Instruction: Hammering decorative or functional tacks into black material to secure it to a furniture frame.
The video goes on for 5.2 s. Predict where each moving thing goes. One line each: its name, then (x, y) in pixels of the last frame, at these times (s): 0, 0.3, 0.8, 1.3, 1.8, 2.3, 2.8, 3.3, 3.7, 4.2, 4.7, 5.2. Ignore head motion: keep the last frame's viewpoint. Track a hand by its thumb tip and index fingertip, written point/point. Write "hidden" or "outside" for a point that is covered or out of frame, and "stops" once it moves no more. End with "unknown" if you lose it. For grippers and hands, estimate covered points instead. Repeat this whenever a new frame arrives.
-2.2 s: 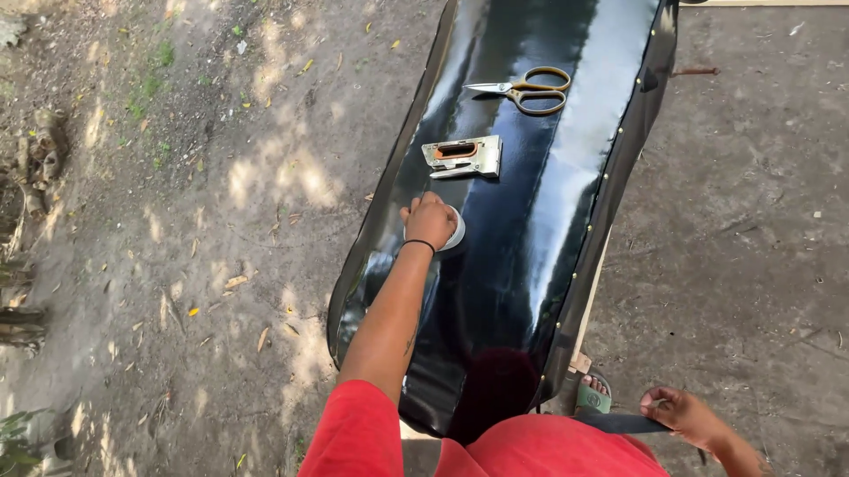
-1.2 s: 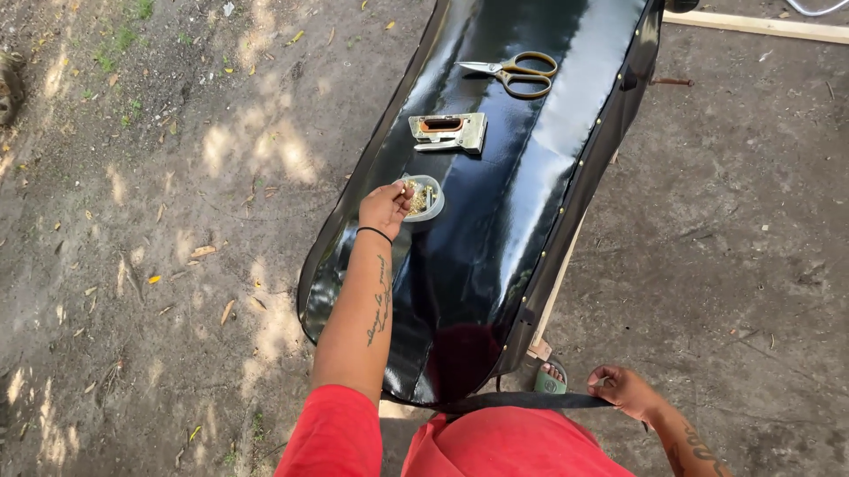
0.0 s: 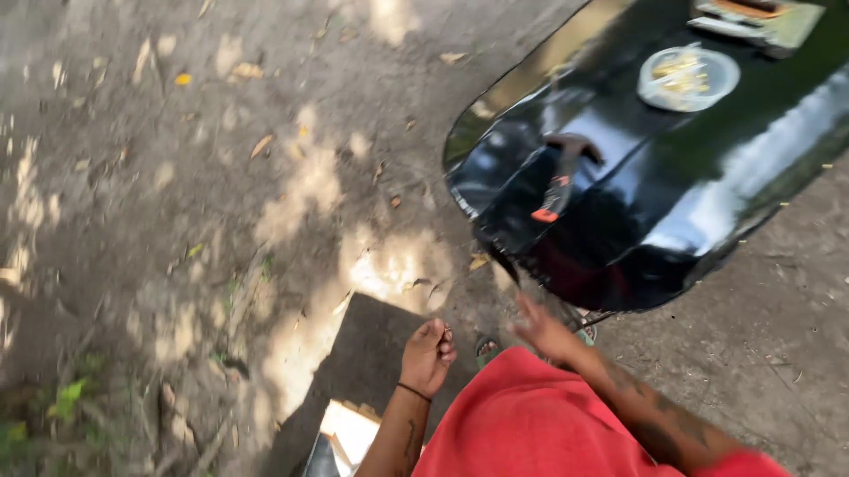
claw hammer with black and orange handle: (562, 175) (562, 175) (562, 175) (562, 175) (562, 175) (562, 175) (562, 175) (562, 175) (566, 164) (484, 309) (468, 300) (507, 292)
black vinyl trim strip: (504, 262) (474, 247) (484, 251) (503, 265) (508, 268) (507, 271) (524, 291) (528, 290) (552, 312) stops
left hand: (440, 321)/(443, 331) (398, 368)/(400, 367) (446, 288)/(449, 291) (489, 279)/(491, 275) (500, 264)/(500, 264) (503, 262)/(502, 265) (507, 260)/(506, 264) (475, 222)/(479, 229) (569, 186)/(556, 197) (480, 308)/(497, 312) (475, 295)/(484, 304) (517, 295)/(515, 303)
right hand: (507, 324)/(517, 292) (472, 250)/(480, 267) (495, 258)/(487, 270) (513, 275)/(507, 294) (512, 278)/(511, 297) (509, 279)/(510, 297) (533, 304)/(525, 319) (536, 302)/(536, 328) (545, 303)/(547, 327) (544, 304)/(555, 330) (544, 311)/(554, 332) (543, 311)/(554, 329)

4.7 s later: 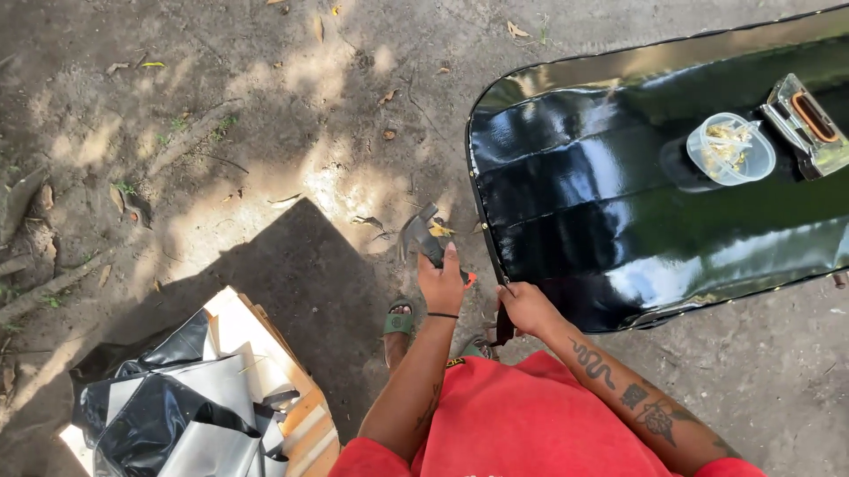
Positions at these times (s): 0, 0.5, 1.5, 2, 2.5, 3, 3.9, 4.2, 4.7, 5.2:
claw hammer with black and orange handle: (432, 246) (469, 260) (552, 209) (580, 208) (580, 208) (580, 208) (580, 208) (580, 208) (580, 208) (484, 294)
black vinyl trim strip: (503, 294) (504, 294) (502, 300) (486, 271) (503, 294) (505, 298) (501, 300) (506, 308) (511, 308) (518, 312)
left hand: (446, 243)/(449, 256) (480, 264)/(473, 272) (563, 202)/(555, 214) (456, 226)/(469, 218) (476, 284)/(474, 300) (495, 290)/(495, 287) (501, 291)/(496, 291) (502, 291)/(499, 294) (577, 217)/(544, 203) (494, 310)/(491, 306)
right hand: (500, 289)/(497, 313) (498, 289)/(498, 310) (502, 285)/(491, 288) (488, 286)/(474, 299) (504, 294)/(501, 316) (503, 302)/(510, 325) (499, 309)/(506, 325) (509, 311)/(506, 330) (512, 310)/(510, 331) (518, 319)/(524, 338)

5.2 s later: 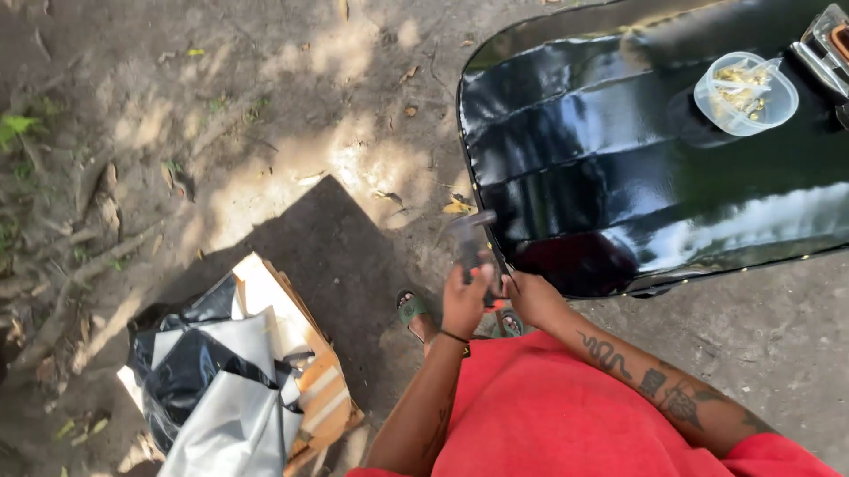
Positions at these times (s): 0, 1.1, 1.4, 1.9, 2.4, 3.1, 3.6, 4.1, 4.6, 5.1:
claw hammer with black and orange handle: (472, 254) (485, 289) (481, 290) (467, 286) (473, 273) (596, 167) stops
black vinyl trim strip: (505, 272) (533, 293) (536, 295) (535, 294) (532, 290) (508, 291) (507, 291) (513, 295) (519, 288) (544, 295)
left hand: (477, 268)/(477, 264) (504, 293)/(498, 300) (497, 291)/(494, 295) (482, 287)/(487, 289) (484, 284)/(488, 293) (594, 159)/(568, 174) (468, 177)/(471, 181) (431, 165)/(434, 165) (409, 245)/(412, 233) (448, 292)/(447, 278)
right hand: (504, 278)/(511, 299) (535, 305)/(548, 319) (541, 310)/(554, 320) (539, 309)/(552, 323) (538, 308)/(551, 321) (510, 293)/(508, 274) (512, 304)/(514, 290) (518, 310)/(514, 301) (527, 293)/(524, 295) (544, 301)/(544, 301)

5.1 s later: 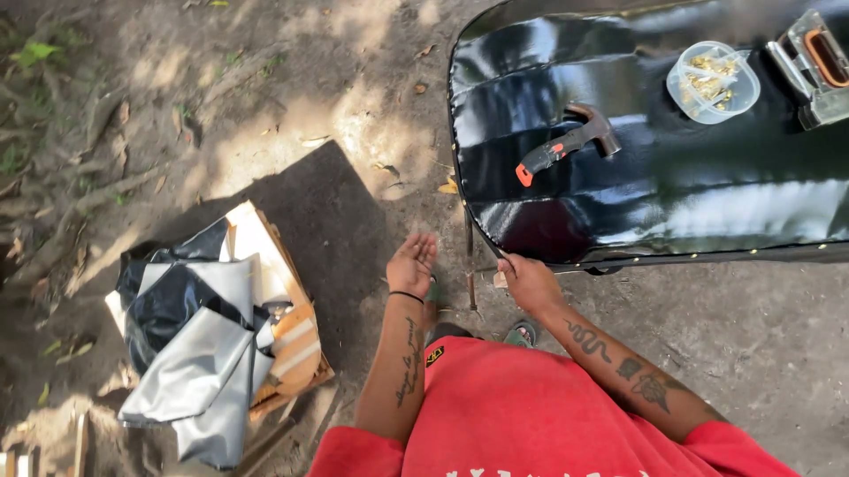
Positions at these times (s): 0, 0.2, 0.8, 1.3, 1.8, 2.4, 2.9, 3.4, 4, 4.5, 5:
claw hammer with black and orange handle: (566, 144) (566, 144) (566, 144) (566, 144) (566, 144) (566, 144) (566, 144) (581, 150) (464, 296) (479, 288) (457, 313)
black vinyl trim strip: (501, 257) (497, 253) (492, 256) (486, 258) (490, 258) (500, 266) (505, 262) (509, 266) (514, 270) (532, 282) (546, 284)
left hand: (417, 248)/(419, 236) (434, 271)/(432, 259) (454, 258)/(458, 249) (475, 248)/(475, 246) (489, 247)/(487, 249) (491, 247)/(489, 249) (466, 234)/(480, 242) (598, 179)/(563, 179) (482, 291)/(484, 297) (500, 292)/(499, 297) (473, 302)/(474, 305)
right hand: (499, 261)/(502, 264) (497, 257)/(501, 260) (498, 260)/(490, 273) (493, 266)/(495, 287) (489, 269)/(497, 290) (505, 273)/(506, 283) (511, 269)/(513, 283) (522, 275)/(516, 274) (515, 272)/(510, 281) (531, 275)/(545, 289) (548, 280)/(564, 295)

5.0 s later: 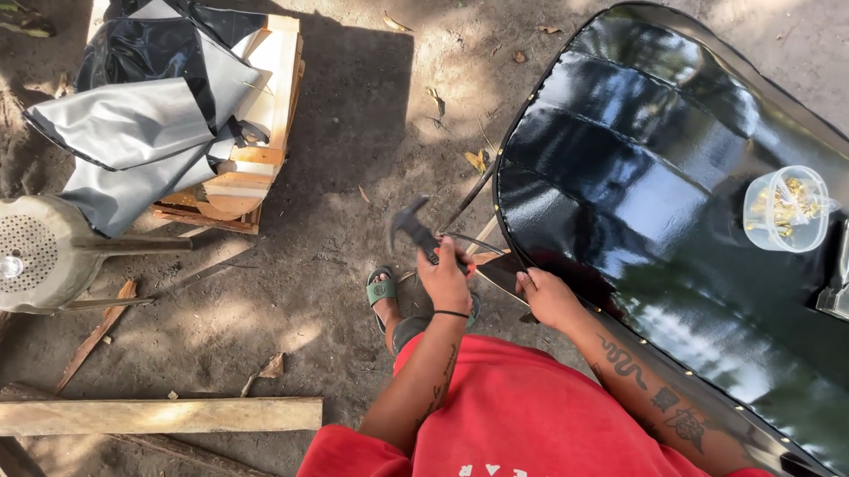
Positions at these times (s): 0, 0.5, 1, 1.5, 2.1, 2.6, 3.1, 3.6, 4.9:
claw hammer with black and orange handle: (424, 237) (475, 243) (472, 229) (654, 179) (679, 202) stops
black vinyl trim strip: (519, 270) (521, 268) (542, 285) (565, 316) (565, 316) (565, 316) (565, 316) (494, 238) (522, 268)
left hand: (445, 238)/(444, 242) (496, 255)/(493, 259) (484, 242)/(482, 252) (648, 214)/(644, 173) (666, 232)/(647, 214) (647, 255)/(653, 260) (384, 255)/(389, 243) (417, 254)/(418, 257) (514, 256)/(515, 254)
right hand: (520, 271)/(522, 294) (522, 273)/(525, 296) (535, 311)/(534, 319) (759, 309)/(753, 302) (796, 223)/(782, 227) (751, 262)/(749, 259) (473, 241)/(502, 233) (500, 238)/(486, 243) (525, 273)/(519, 291)

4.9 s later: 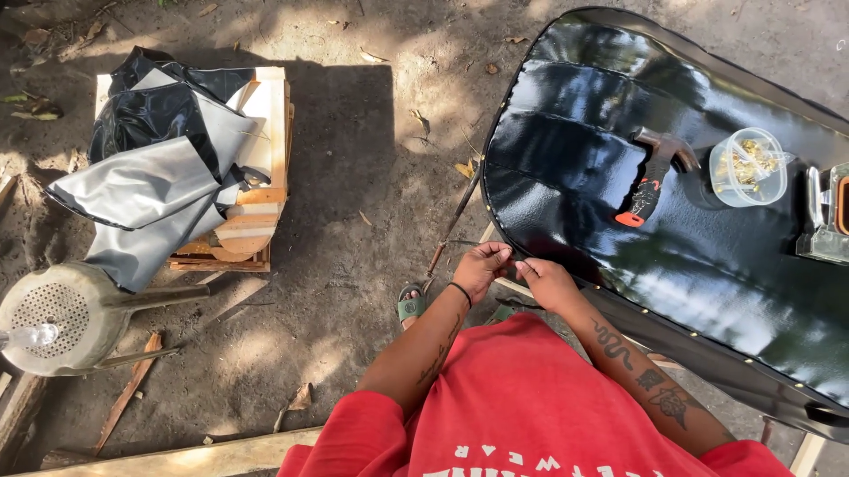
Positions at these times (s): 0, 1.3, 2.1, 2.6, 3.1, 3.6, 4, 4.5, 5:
claw hammer with black and orange handle: (651, 176) (651, 176) (627, 227) (463, 298) (496, 282) (509, 282) (511, 281) (501, 288) (504, 286)
black vinyl trim strip: (517, 258) (529, 264) (536, 267) (540, 270) (544, 272) (546, 275) (552, 276) (553, 277) (575, 293)
left hand: (510, 250)/(510, 248) (487, 240)/(491, 246) (650, 259)/(647, 249) (477, 299)/(483, 301) (518, 286)/(494, 283) (529, 286)/(526, 292) (533, 285)/(532, 291) (520, 283)/(518, 286) (522, 283)/(519, 285)
right hand: (520, 262)/(519, 280) (533, 275)/(536, 285) (544, 285)/(544, 289) (542, 272)/(545, 288) (546, 276)/(553, 290) (552, 277)/(559, 289) (557, 282)/(568, 293) (558, 288)/(573, 294) (579, 314)/(581, 304)

